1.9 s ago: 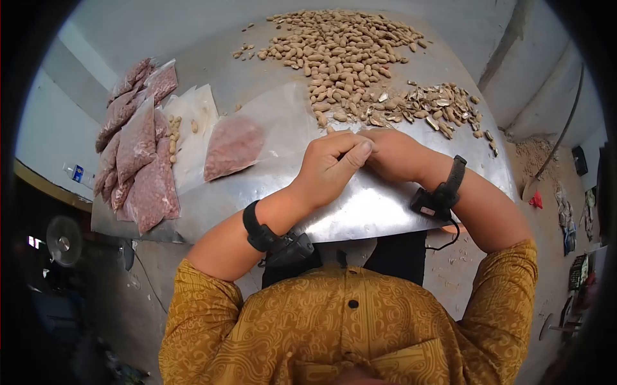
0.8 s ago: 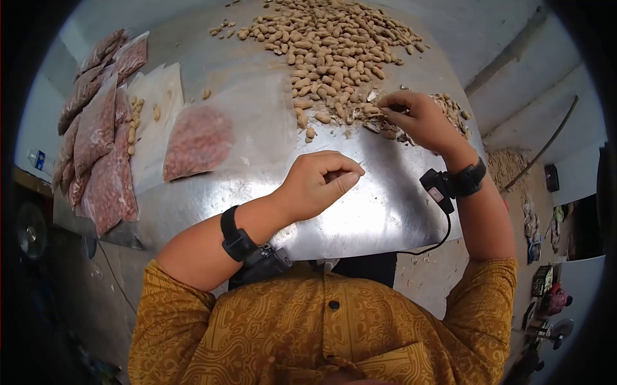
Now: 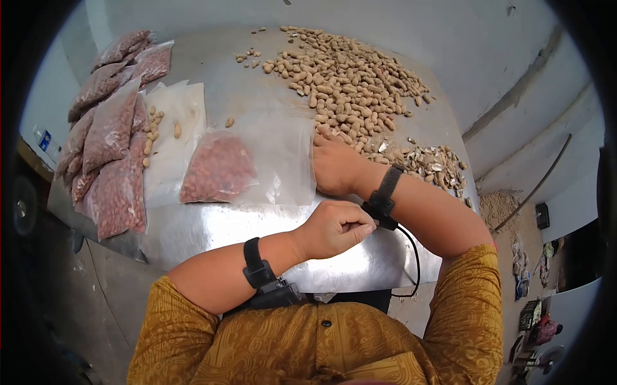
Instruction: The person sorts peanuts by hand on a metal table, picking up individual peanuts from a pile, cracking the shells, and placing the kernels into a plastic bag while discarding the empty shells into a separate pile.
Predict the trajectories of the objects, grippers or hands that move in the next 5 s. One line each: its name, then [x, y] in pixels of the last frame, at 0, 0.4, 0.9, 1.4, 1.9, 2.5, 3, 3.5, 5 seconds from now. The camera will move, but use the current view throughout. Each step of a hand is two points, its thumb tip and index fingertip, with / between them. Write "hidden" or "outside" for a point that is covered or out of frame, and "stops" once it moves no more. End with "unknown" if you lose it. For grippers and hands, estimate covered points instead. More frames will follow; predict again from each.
pile of unshelled peanuts: [349, 82] [349, 82] [336, 67] [331, 59] [345, 86] [342, 67] [358, 90] [353, 86] [364, 116]
left hand: [371, 229]/[371, 228] [366, 229]/[365, 226] [363, 211]/[358, 214] [363, 211]/[361, 214] [364, 208]/[362, 209] [362, 209]/[358, 210] [355, 193]/[357, 188] [361, 207]/[364, 200] [349, 201]/[355, 183]
right hand: [311, 170]/[299, 158] [335, 149]/[326, 131] [334, 98]/[332, 79] [288, 98]/[293, 87] [337, 133]/[331, 117] [284, 110]/[286, 101] [356, 176]/[347, 162] [342, 111]/[328, 96] [398, 141]/[388, 116]

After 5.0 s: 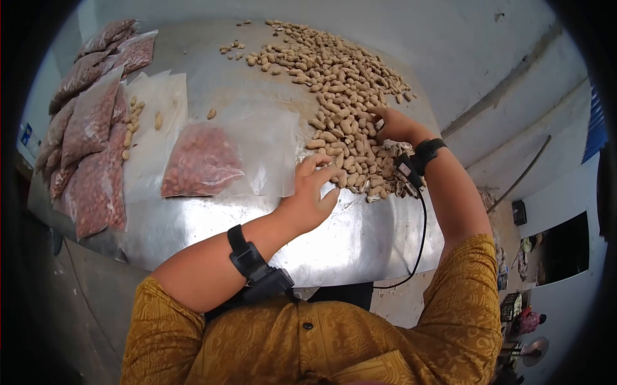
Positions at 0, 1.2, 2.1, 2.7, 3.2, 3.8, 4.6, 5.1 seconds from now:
pile of unshelled peanuts: [347, 111] [334, 106] [335, 98] [325, 112] [334, 127] stops
left hand: [334, 193]/[340, 176] [334, 190]/[338, 175] [334, 192]/[339, 178] [335, 195]/[341, 181] [333, 187]/[340, 167] [345, 197]/[347, 166] [359, 191]/[364, 184] [339, 173]/[342, 173]
right hand: [381, 136]/[371, 112] [370, 141]/[349, 121] [364, 98]/[349, 79] [351, 125]/[352, 119] [401, 217]/[398, 207] [391, 156]/[390, 153] [368, 190]/[376, 183] [363, 226]/[359, 199]

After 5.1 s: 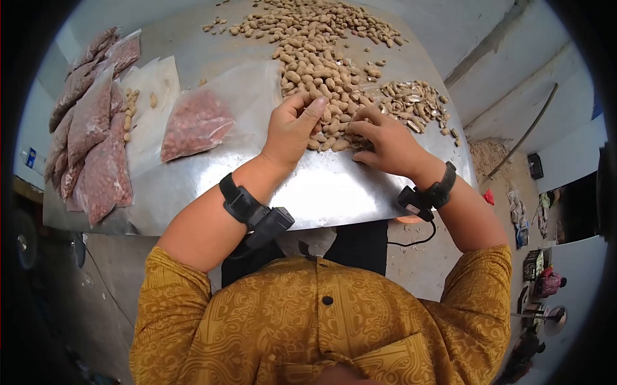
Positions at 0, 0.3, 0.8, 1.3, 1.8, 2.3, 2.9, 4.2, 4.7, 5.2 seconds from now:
left hand: [322, 100]/[327, 103] [332, 112]/[331, 110] [333, 113]/[330, 105] [330, 111]/[328, 103] [330, 113]/[327, 104] [325, 109]/[329, 98] stops
right hand: [360, 157]/[351, 130] [381, 154]/[375, 143] [408, 136]/[405, 129] [373, 124]/[366, 118] [405, 120]/[400, 115] [382, 135]/[385, 126] [381, 100]/[385, 97] [360, 54]/[361, 51] [368, 118]/[359, 110] [359, 113]/[351, 106]

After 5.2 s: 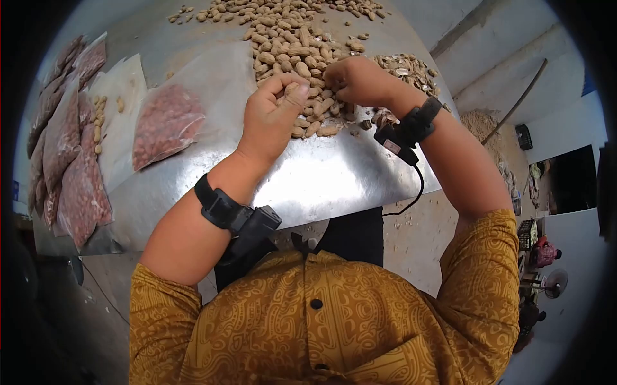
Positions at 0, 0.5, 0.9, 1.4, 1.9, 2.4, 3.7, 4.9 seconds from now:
left hand: [305, 88]/[308, 85] [305, 88]/[305, 85] [312, 96]/[309, 94] [316, 98]/[314, 95] [312, 97]/[310, 92] [311, 98]/[309, 94] [310, 98]/[308, 95] [316, 100]/[315, 94]
right hand: [343, 91]/[334, 84] [325, 39]/[328, 32] [351, 78]/[352, 71] [372, 93]/[365, 89] [344, 42]/[343, 35] [366, 123]/[361, 108] [398, 86]/[396, 79] [385, 98]/[376, 87]

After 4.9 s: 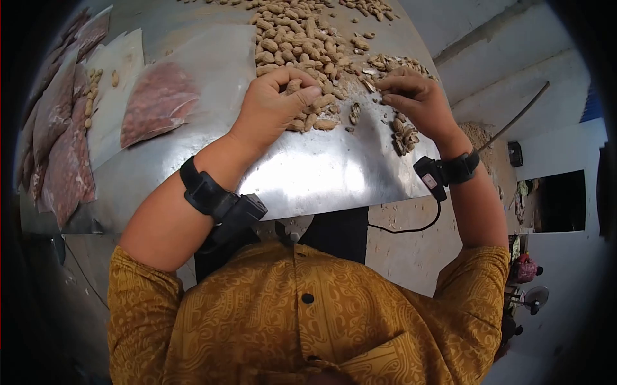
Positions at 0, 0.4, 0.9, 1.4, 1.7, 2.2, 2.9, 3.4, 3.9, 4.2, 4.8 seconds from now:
pile of empty peanut shells: [400, 82] [400, 82] [400, 82] [400, 82] [400, 82] [400, 82] [400, 82] [400, 82] [400, 82] [400, 82] [413, 72]
left hand: [317, 91]/[316, 85] [316, 88]/[319, 86] [296, 77]/[307, 78] [284, 68]/[296, 71] [282, 68]/[294, 70] [283, 69]/[294, 70] [283, 68]/[293, 70] [285, 70]/[294, 71] [284, 75]/[293, 74] [285, 76]/[295, 76] [287, 76]/[298, 78]
right hand: [386, 98]/[379, 86] [324, 96]/[326, 81] [377, 45]/[368, 33] [356, 45]/[353, 37] [342, 7]/[340, 2] [372, 78]/[371, 71] [363, 101]/[357, 89] [392, 78]/[389, 74] [354, 23]/[358, 14] [357, 39]/[360, 35] [390, 130]/[376, 99]

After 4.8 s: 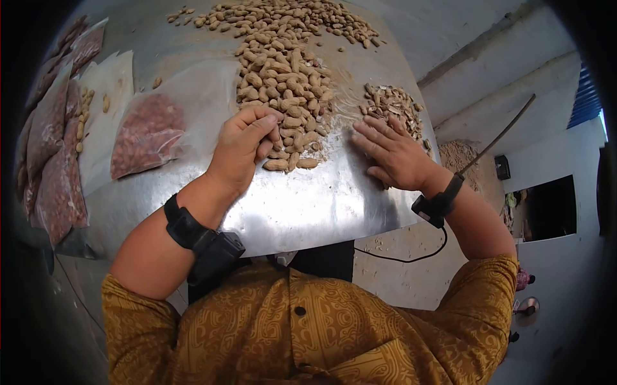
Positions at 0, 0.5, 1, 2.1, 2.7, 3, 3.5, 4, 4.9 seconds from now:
pile of empty peanut shells: [393, 114] [395, 100] [393, 116] [408, 115] [398, 94] [399, 93] [408, 119] stops
peanut in shell: hidden hidden hidden hidden hidden hidden [292, 104] [297, 116] [296, 121]
left hand: [270, 119]/[280, 120] [273, 118]/[281, 118] [273, 119]/[282, 119] [277, 120]/[285, 121] [277, 120]/[285, 121] [282, 116]/[291, 111] [275, 111]/[280, 96] [294, 125]/[300, 107] [302, 117]/[303, 117]
right hand: [372, 166]/[358, 136] [388, 133]/[375, 111] [383, 98]/[380, 86] [412, 174]/[403, 165] [387, 104]/[380, 98] [382, 98]/[374, 89] [309, 96]/[305, 57] [305, 116]/[293, 90] [292, 129]/[287, 115]

